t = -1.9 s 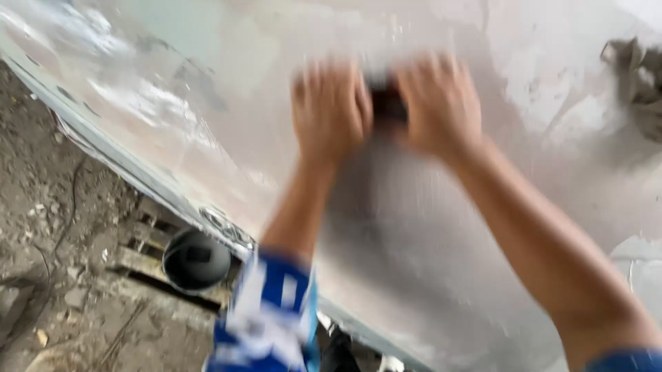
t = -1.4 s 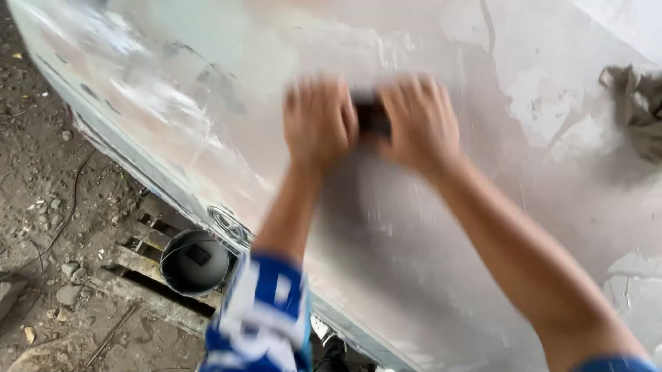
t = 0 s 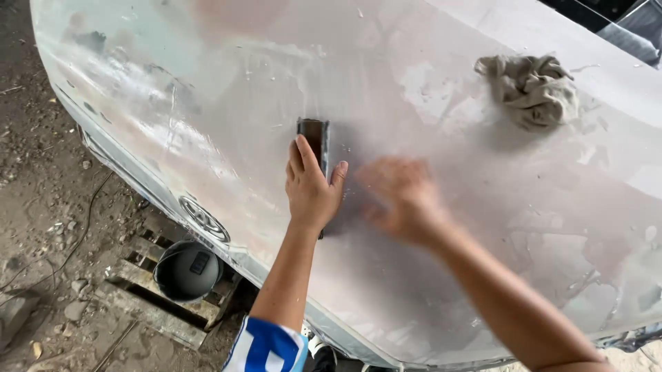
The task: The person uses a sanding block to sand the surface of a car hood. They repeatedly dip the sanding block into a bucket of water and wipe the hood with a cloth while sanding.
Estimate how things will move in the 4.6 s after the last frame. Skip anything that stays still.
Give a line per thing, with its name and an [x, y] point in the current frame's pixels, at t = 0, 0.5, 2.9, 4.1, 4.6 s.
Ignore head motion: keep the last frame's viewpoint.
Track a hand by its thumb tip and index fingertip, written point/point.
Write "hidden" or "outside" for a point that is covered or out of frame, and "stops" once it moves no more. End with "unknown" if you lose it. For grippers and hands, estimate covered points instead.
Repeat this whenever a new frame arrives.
dark sanding block: [312, 174] [365, 200] [298, 188] [295, 184] [308, 199]
crumpled grey cloth: [533, 91] [424, 102] [464, 77] [439, 102] [445, 100]
left hand: [334, 162]/[291, 141] [384, 201]/[368, 171] [308, 184]/[279, 163] [302, 177]/[271, 160] [310, 185]/[277, 167]
right hand: [367, 209]/[368, 167] [416, 105]/[427, 99] [468, 105]/[471, 91] [446, 112]/[445, 103] [448, 106]/[449, 90]

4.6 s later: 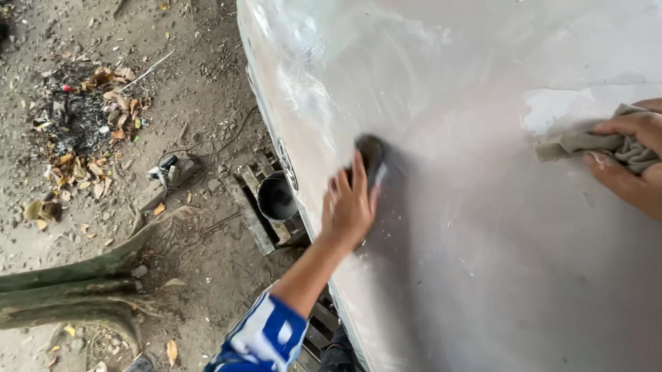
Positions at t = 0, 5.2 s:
dark sanding block: [362, 188] [329, 153]
left hand: [369, 176]/[348, 146] [335, 143]/[312, 124]

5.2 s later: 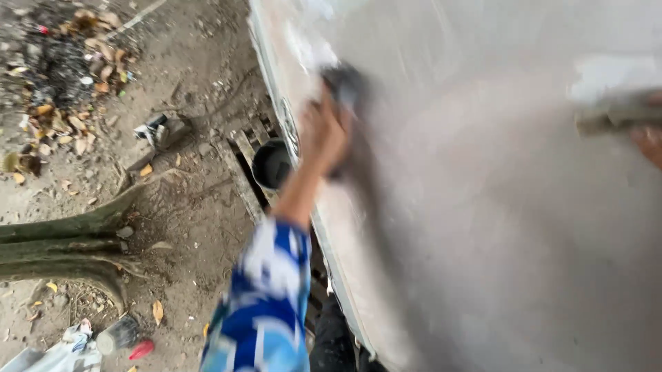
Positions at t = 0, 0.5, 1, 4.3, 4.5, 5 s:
dark sanding block: [337, 119] [334, 141] [314, 73] [358, 120] [339, 91] [317, 70]
crumpled grey cloth: hidden hidden [660, 115] hidden [643, 116] [652, 100]
left hand: [345, 108]/[321, 85] [372, 146]/[358, 125] [332, 54]/[303, 28] [369, 110]/[342, 78] [349, 78]/[327, 48] [325, 52]/[300, 23]

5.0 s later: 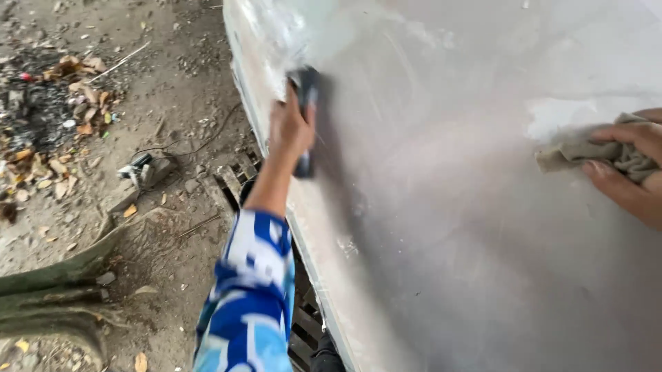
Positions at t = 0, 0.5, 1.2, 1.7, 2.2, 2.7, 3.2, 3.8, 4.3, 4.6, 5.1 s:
dark sanding block: [304, 121] [285, 115] [358, 179] [353, 180] [368, 157] [390, 135] [368, 160] [354, 157] [354, 178] [368, 54] [346, 30]
crumpled grey cloth: [608, 148] [610, 152] [613, 163] [634, 143] [393, 68] outside outside stops
left hand: [311, 105]/[286, 80] [293, 104]/[275, 109] [366, 169]/[346, 136] [363, 169]/[347, 135] [384, 149]/[369, 108] [408, 113]/[371, 79] [336, 185]/[328, 156] [314, 138]/[298, 107] [313, 136]/[306, 108] [305, 133]/[302, 105] [290, 62]/[293, 27]
right hand: [592, 164]/[606, 144] [597, 163]/[609, 141] [601, 173]/[611, 148] [644, 159]/[621, 142] [418, 63]/[410, 75] [644, 113]/outside [360, 176]/[370, 130] [352, 165]/[346, 127] [351, 175]/[351, 138] [353, 82]/[353, 36] [335, 58]/[341, 17]

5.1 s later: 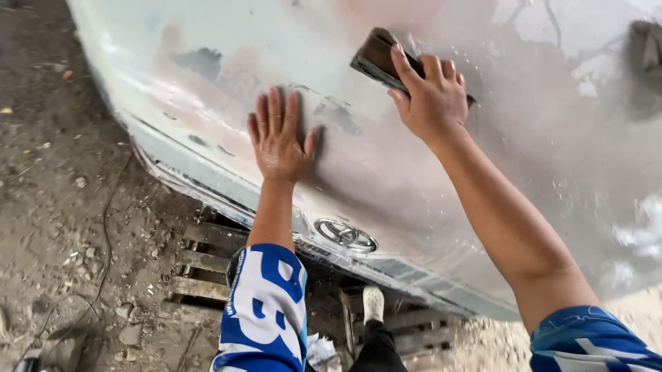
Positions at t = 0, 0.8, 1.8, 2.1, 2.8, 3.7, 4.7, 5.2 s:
dark sanding block: [409, 74] [438, 219] [461, 193] [461, 139] [491, 180] [517, 181] [522, 173] [491, 179]
left hand: [317, 130]/[296, 93] [311, 121]/[288, 85] [308, 120]/[286, 87] [303, 119]/[277, 87] [306, 103]/[262, 83] stops
right hand: [399, 104]/[401, 65] [428, 215]/[406, 214] [443, 194]/[436, 174] [445, 164]/[461, 120] [478, 185]/[496, 149] [492, 183]/[518, 150] [497, 174]/[526, 143] [469, 174]/[499, 141]

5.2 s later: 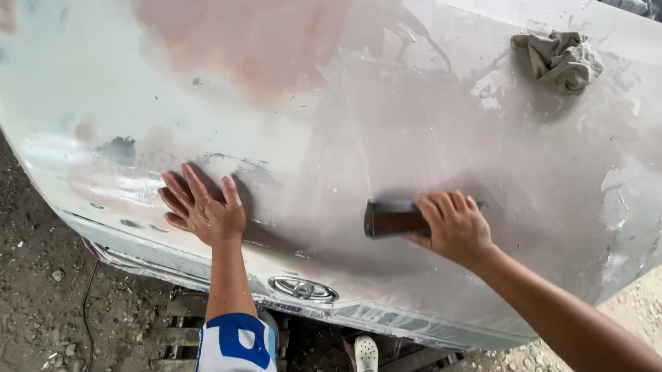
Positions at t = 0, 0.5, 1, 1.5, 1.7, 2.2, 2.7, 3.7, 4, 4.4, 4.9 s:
dark sanding block: [419, 216] [397, 218] [412, 235] [433, 227] [395, 87] [407, 70] [410, 65] [420, 61] [460, 193] [457, 169] [451, 165]
right hand: [398, 215]/[416, 178] [376, 225]/[389, 187] [392, 246]/[403, 209] [413, 235]/[427, 200] [380, 118]/[402, 87] [391, 98]/[419, 69] [393, 92]/[423, 64] [410, 100]/[435, 70] [442, 195]/[460, 159] [440, 177]/[459, 144] [437, 176]/[454, 143]

